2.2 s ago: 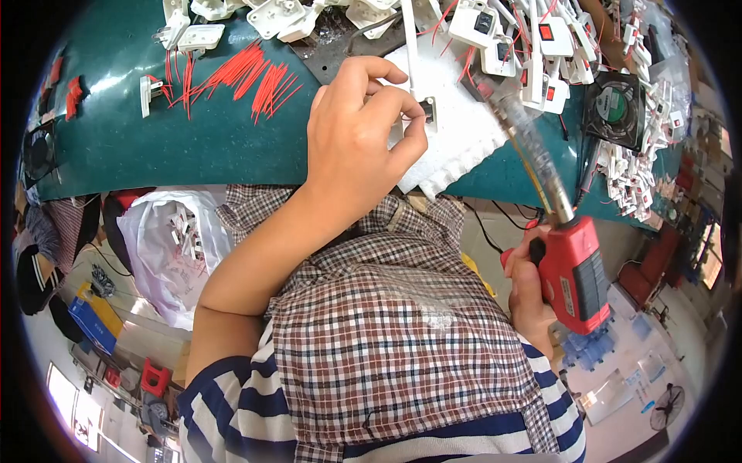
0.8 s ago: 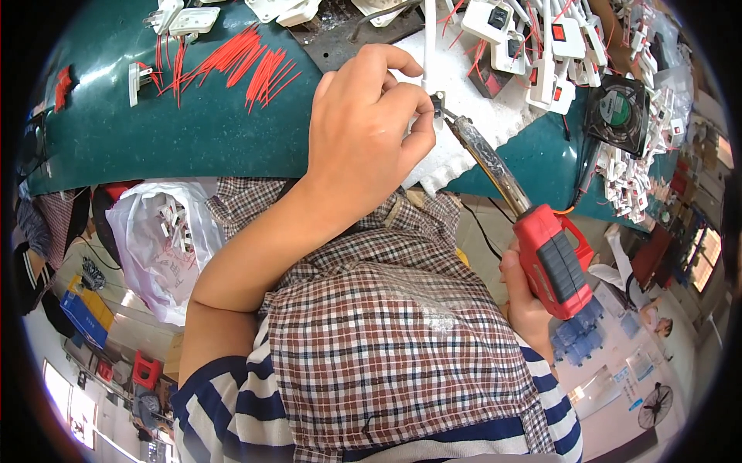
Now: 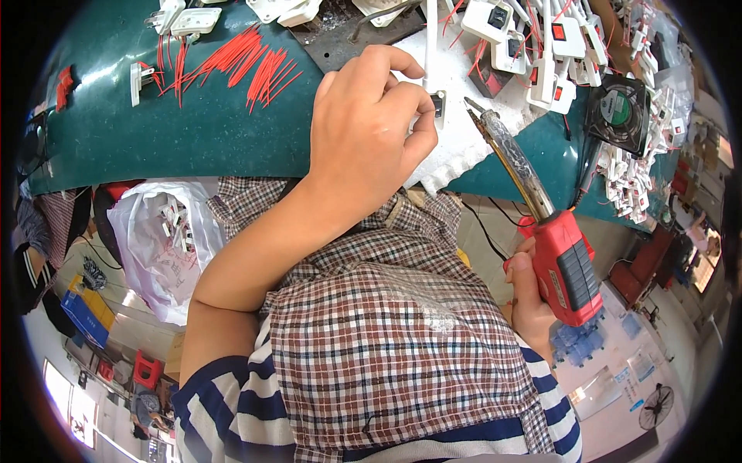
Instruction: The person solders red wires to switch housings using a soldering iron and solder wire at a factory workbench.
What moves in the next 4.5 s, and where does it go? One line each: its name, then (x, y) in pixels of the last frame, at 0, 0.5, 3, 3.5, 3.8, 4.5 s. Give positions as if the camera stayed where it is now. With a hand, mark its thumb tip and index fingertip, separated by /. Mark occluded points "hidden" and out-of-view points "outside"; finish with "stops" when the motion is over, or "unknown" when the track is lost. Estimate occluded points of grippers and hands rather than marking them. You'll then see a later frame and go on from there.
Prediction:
red soldering gun: (554, 231) (559, 233) (540, 224) (554, 230) (566, 229) (630, 264)
white switch housing with stem: (434, 106) (425, 110) (430, 104) (429, 105) (428, 103) (600, 137)
left hand: (421, 117)/(415, 114) (322, 70)/(309, 64) (413, 120)/(408, 124) (411, 123)/(407, 123) (408, 121)/(405, 122) (518, 106)/(596, 125)
right hand: (515, 255)/(521, 254) (520, 254)/(523, 254) (506, 258)/(510, 251) (510, 255)/(520, 250) (523, 250)/(527, 254) (586, 257)/(583, 250)

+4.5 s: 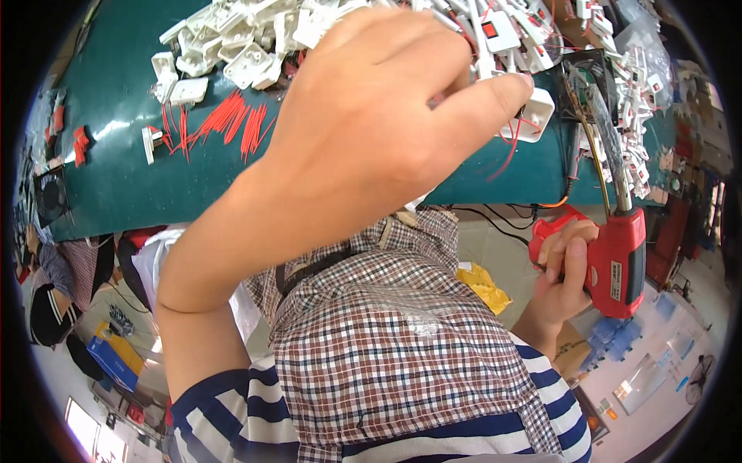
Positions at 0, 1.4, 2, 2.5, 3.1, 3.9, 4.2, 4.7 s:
red soldering gun: (620, 231) (398, 147) (386, 127) (413, 129) (519, 214) (497, 212) stops
white switch housing with stem: (525, 113) (352, 177) (331, 170) (340, 164) (349, 134) (357, 136) (357, 136) (368, 135)
short red wire: (508, 155) hidden (337, 221) (361, 205) (378, 173) (384, 171) (383, 170) (389, 174)
left hand: (443, 113)/(514, 104) (381, 176)/(386, 133) (360, 174)/(343, 152) (355, 167)/(339, 143) (367, 139)/(348, 120) (372, 140)/(347, 111) (373, 141)/(349, 111) (373, 144)/(358, 109)
right hand: (572, 237)/(569, 231) (403, 177)/(436, 141) (371, 193)/(401, 137) (403, 183)/(425, 139) (471, 259)/(486, 230) (463, 254)/(470, 249) (461, 251)/(470, 246) (463, 253)/(472, 239)

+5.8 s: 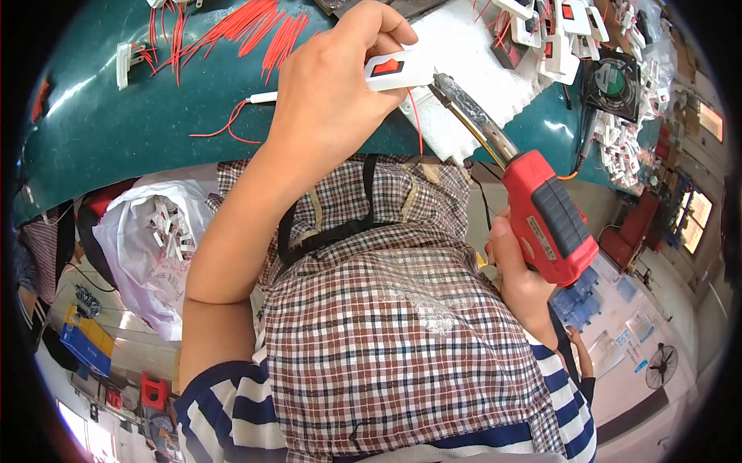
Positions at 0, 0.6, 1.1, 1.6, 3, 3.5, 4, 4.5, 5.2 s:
red soldering gun: (530, 176) (535, 174) (579, 193) (509, 122) (601, 143) (556, 180) (553, 170) (542, 164) (552, 169)
white switch housing with stem: (397, 69) (401, 69) (399, 68) (392, 71) (365, 71) (373, 64) (375, 66) (381, 64) (389, 63)
short red wire: (417, 122) (419, 122) (416, 121) (413, 116) (410, 88) hidden hidden hidden hidden
left hand: (408, 79)/(393, 40) (413, 80)/(401, 41) (417, 81)/(401, 41) (401, 85)/(396, 44) (406, 94)/(390, 98) (401, 92)/(390, 95) (401, 91)/(397, 84) (406, 94)/(400, 89) (413, 93)/(401, 93)
right hand: (486, 225)/(498, 210) (491, 223)/(504, 202) (512, 225)/(522, 218) (397, 163)/(457, 122) (520, 171)/(544, 141) (524, 218)/(535, 194) (526, 211)/(537, 194) (529, 206)/(539, 195) (538, 211)/(549, 190)

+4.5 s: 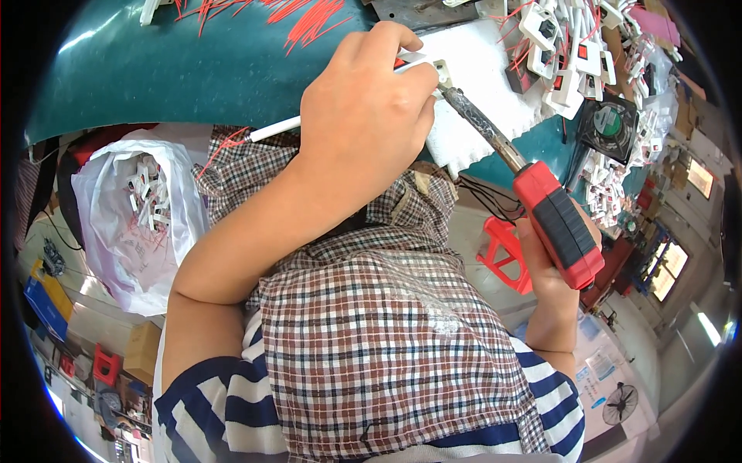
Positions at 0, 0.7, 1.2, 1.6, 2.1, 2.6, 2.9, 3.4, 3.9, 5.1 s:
red soldering gun: (538, 186) (547, 192) (542, 190) (555, 194) (552, 200) (552, 197) (552, 197) (546, 194) (587, 213) (599, 223)
white switch housing with stem: (406, 64) (413, 64) (420, 65) (425, 68) (424, 68) (423, 69) (423, 69) (426, 73) (420, 71) (404, 69)
white plug base plate: (441, 73) (441, 73) (441, 73) (441, 73) (441, 73) (441, 73) (441, 73) (441, 73) (441, 73) (416, 9)
left hand: (422, 97)/(418, 90) (429, 97)/(419, 95) (432, 99)/(424, 93) (435, 104)/(429, 96) unknown
right hand: (519, 224)/(531, 215) (528, 230)/(542, 211) (529, 225)/(546, 213) (535, 231)/(551, 214) (535, 229)/(554, 215) (533, 228)/(552, 214) (532, 230)/(552, 214) (535, 230)/(549, 213) (544, 240)/(558, 227) (557, 235)/(560, 231)

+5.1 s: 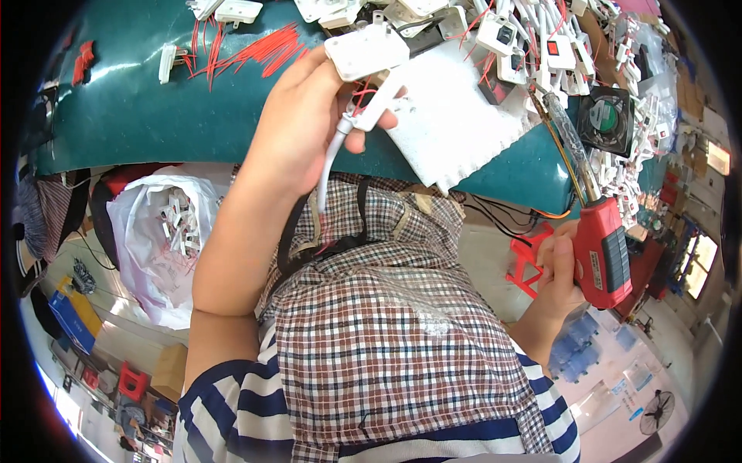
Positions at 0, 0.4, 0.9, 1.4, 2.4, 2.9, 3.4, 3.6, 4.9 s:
red soldering gun: (598, 220) (598, 220) (591, 213) (579, 216) (613, 194) (611, 213) (603, 199) (617, 194) (617, 253)
white switch housing with stem: (376, 102) (335, 91) (286, 114) (259, 140) hidden hidden hidden hidden hidden
white plug base plate: (366, 51) (351, 42) (301, 67) (280, 81) hidden hidden hidden hidden hidden
white plug base plate: (168, 63) (168, 63) (168, 63) (168, 63) (221, 36) (415, 94) (380, 104) (387, 112) (387, 112)
left hand: (350, 46)/(377, 54) (325, 40)/(347, 46) (298, 76)/(308, 100) (269, 73)/(282, 121) (224, 48)/(205, 52) (413, 114)/(407, 74) (374, 125)/(368, 82) (387, 74)/(388, 35) outside
right hand: (555, 238)/(559, 235) (556, 234)/(559, 231) (550, 231)/(555, 226) (538, 232)/(542, 224) (574, 201)/(572, 200) (565, 221)/(563, 219) (571, 206)/(565, 207) (583, 198)/(578, 200) (592, 247)/(587, 245)

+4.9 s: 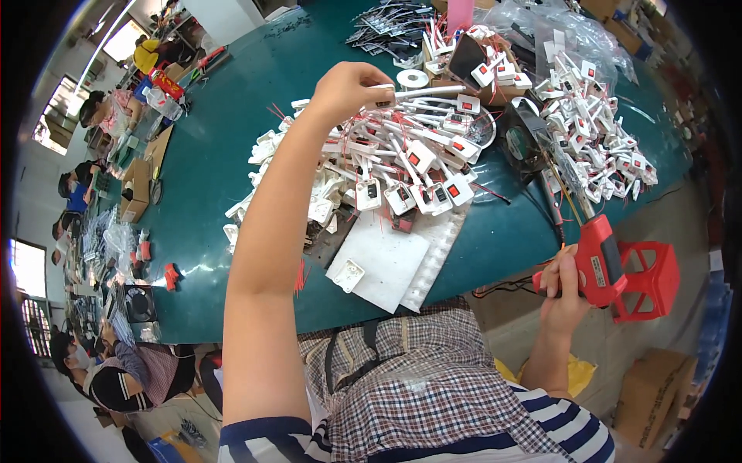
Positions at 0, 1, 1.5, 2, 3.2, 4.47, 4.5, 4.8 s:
red soldering gun: (596, 237) (608, 220) (603, 220) (566, 220) (438, 230) (513, 279) stops
white switch housing with stem: (383, 96) (417, 114) (433, 124) (383, 264) (393, 253) stops
left hand: (391, 96)/(387, 89) (417, 112)/(416, 107) (374, 96)/(380, 92) (332, 232)/(344, 223) (395, 269)/(390, 265) unknown
right hand: (564, 257)/(562, 258) (582, 237)/(575, 244) (575, 236)/(569, 241) (538, 247)/(531, 246) (420, 264)/(425, 244) (501, 315)/(497, 297) (501, 314)/(495, 296) (504, 323)/(503, 301)

